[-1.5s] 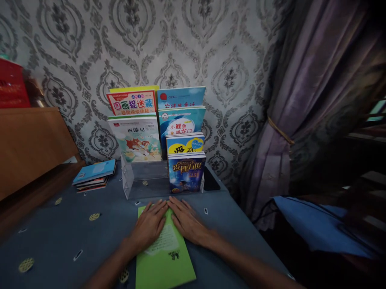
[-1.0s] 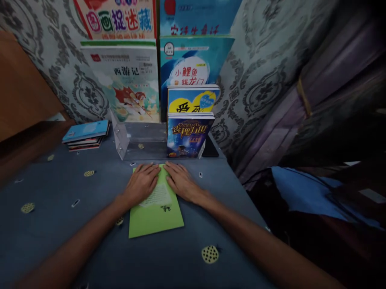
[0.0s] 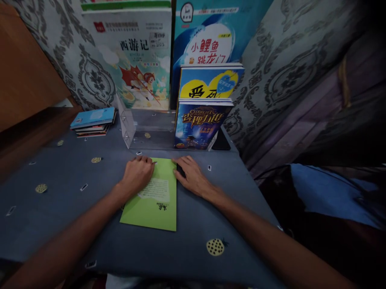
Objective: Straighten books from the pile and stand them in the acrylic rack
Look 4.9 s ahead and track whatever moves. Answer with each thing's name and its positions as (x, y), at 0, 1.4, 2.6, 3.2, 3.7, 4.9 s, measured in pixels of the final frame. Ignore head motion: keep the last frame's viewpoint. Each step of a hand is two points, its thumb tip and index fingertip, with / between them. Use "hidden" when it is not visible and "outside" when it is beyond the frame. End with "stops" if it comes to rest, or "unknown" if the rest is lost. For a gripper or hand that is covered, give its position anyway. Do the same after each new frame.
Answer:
green paperback with a boy playing guitar on the cover: (153, 193) (152, 192) (151, 196) (141, 197) stops
left hand: (153, 162)/(149, 166) (167, 173)/(175, 166) (176, 182)/(175, 175) (174, 181)/(169, 180) stops
right hand: (174, 170)/(169, 162) (176, 172)/(168, 161) (184, 168)/(176, 161) (182, 169)/(174, 165) (183, 170)/(174, 164) (182, 171)/(173, 171)

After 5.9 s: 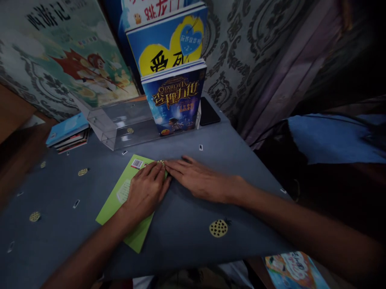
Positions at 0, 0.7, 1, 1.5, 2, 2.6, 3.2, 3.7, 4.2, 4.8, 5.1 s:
green paperback with a boy playing guitar on the cover: (133, 200) (132, 200) (132, 202) (132, 203) (133, 202) (139, 183) (143, 174) stops
left hand: (168, 176)/(168, 168) (169, 178)/(168, 170) (167, 189)/(170, 177) (161, 221)/(167, 204) (143, 258)/(153, 226) (157, 224)/(163, 197) (162, 209)/(169, 187) (162, 205)/(167, 194) (160, 203)/(165, 196) (159, 205)/(164, 200) (160, 209)/(164, 203)
right hand: (180, 181)/(160, 172) (179, 181)/(160, 171) (179, 180)/(161, 171) (181, 181)/(159, 172) (175, 186)/(157, 179) (166, 195)/(151, 187) (167, 184)/(156, 175) (167, 192)/(154, 188) (168, 197)/(159, 197) (167, 201)/(162, 202) (167, 209)/(165, 208)

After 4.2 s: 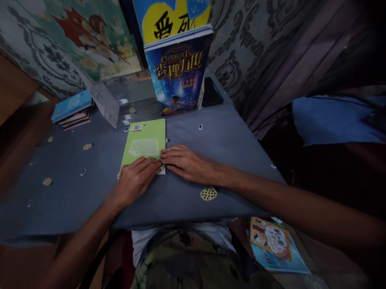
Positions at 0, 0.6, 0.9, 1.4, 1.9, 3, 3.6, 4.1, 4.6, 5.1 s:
left hand: (158, 170)/(164, 165) (158, 173)/(162, 169) (159, 176)/(162, 171) (155, 181)/(164, 168) (137, 187)/(146, 172) (135, 145)/(136, 138) (137, 132)/(138, 125) (138, 139)/(140, 132) (139, 144)/(140, 136) (139, 144)/(140, 136)
right hand: (166, 167)/(158, 167) (165, 170)/(160, 171) (165, 175)/(163, 176) (163, 177)/(162, 176) (163, 179)/(160, 178) (162, 178)/(161, 178) (164, 176)/(162, 177) (161, 180)/(155, 168) (154, 149)/(151, 134) (158, 158)/(155, 139)

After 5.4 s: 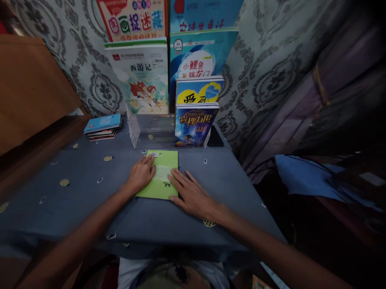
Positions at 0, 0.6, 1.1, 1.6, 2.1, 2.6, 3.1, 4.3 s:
green paperback with a boy playing guitar on the cover: (159, 173) (158, 208) (158, 241) (171, 201) (178, 169) (167, 178) stops
left hand: (153, 167)/(155, 159) (151, 194)/(154, 181) (146, 224)/(152, 207) (129, 195)/(155, 196) (156, 169)/(161, 167) (144, 171)/(145, 164) (148, 166)/(153, 160) (164, 163)/(168, 156)
right hand: (169, 198)/(166, 178) (177, 249)/(166, 219) (182, 271)/(169, 257) (194, 202)/(193, 213) (204, 159)/(195, 165) (179, 161)/(182, 166) (150, 166)/(147, 157) (181, 159)/(174, 151)

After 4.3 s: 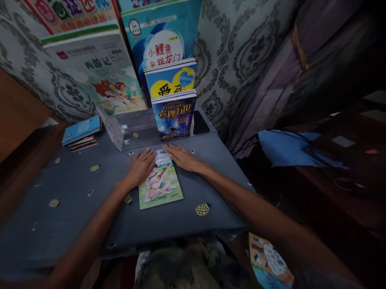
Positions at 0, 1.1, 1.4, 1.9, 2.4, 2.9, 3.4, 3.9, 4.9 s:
green paperback with a boy playing guitar on the cover: (159, 177) (158, 176) (158, 176) (157, 177) (158, 177) (156, 177) (159, 177) (158, 178) (147, 172)
left hand: (153, 163)/(156, 154) (174, 200)/(186, 190) (146, 162)/(150, 154) (142, 159)/(147, 153) (143, 160)/(147, 152) (143, 160)/(147, 152) (142, 160)/(146, 153) (136, 159)/(140, 155) (126, 151)/(131, 154)
right hand: (169, 155)/(161, 148) (166, 159)/(162, 149) (166, 159)/(161, 151) (137, 185)/(138, 167) (137, 205)/(136, 185) (154, 198)/(154, 177) (157, 166)/(160, 152) (159, 166)/(161, 150) (158, 152)/(159, 161)

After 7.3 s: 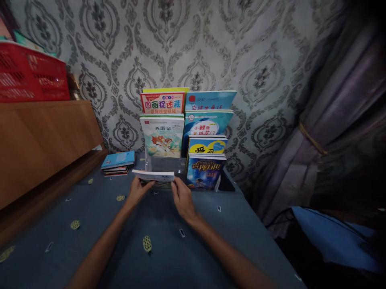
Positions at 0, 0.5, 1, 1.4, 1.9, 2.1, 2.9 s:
green paperback with a boy playing guitar on the cover: (156, 180) (158, 167) (159, 151) (161, 153) stops
left hand: (154, 181)/(148, 174) (153, 167)/(144, 155) (148, 147)/(149, 146) (147, 149)/(147, 149) (146, 147)/(145, 153) (147, 146)/(145, 153) (148, 146)/(147, 143)
right hand: (173, 183)/(166, 178) (179, 171)/(173, 161) (174, 153)/(170, 152) (172, 157)/(174, 150) (173, 160)/(175, 148) (172, 160)/(175, 148) (170, 161)/(171, 147)

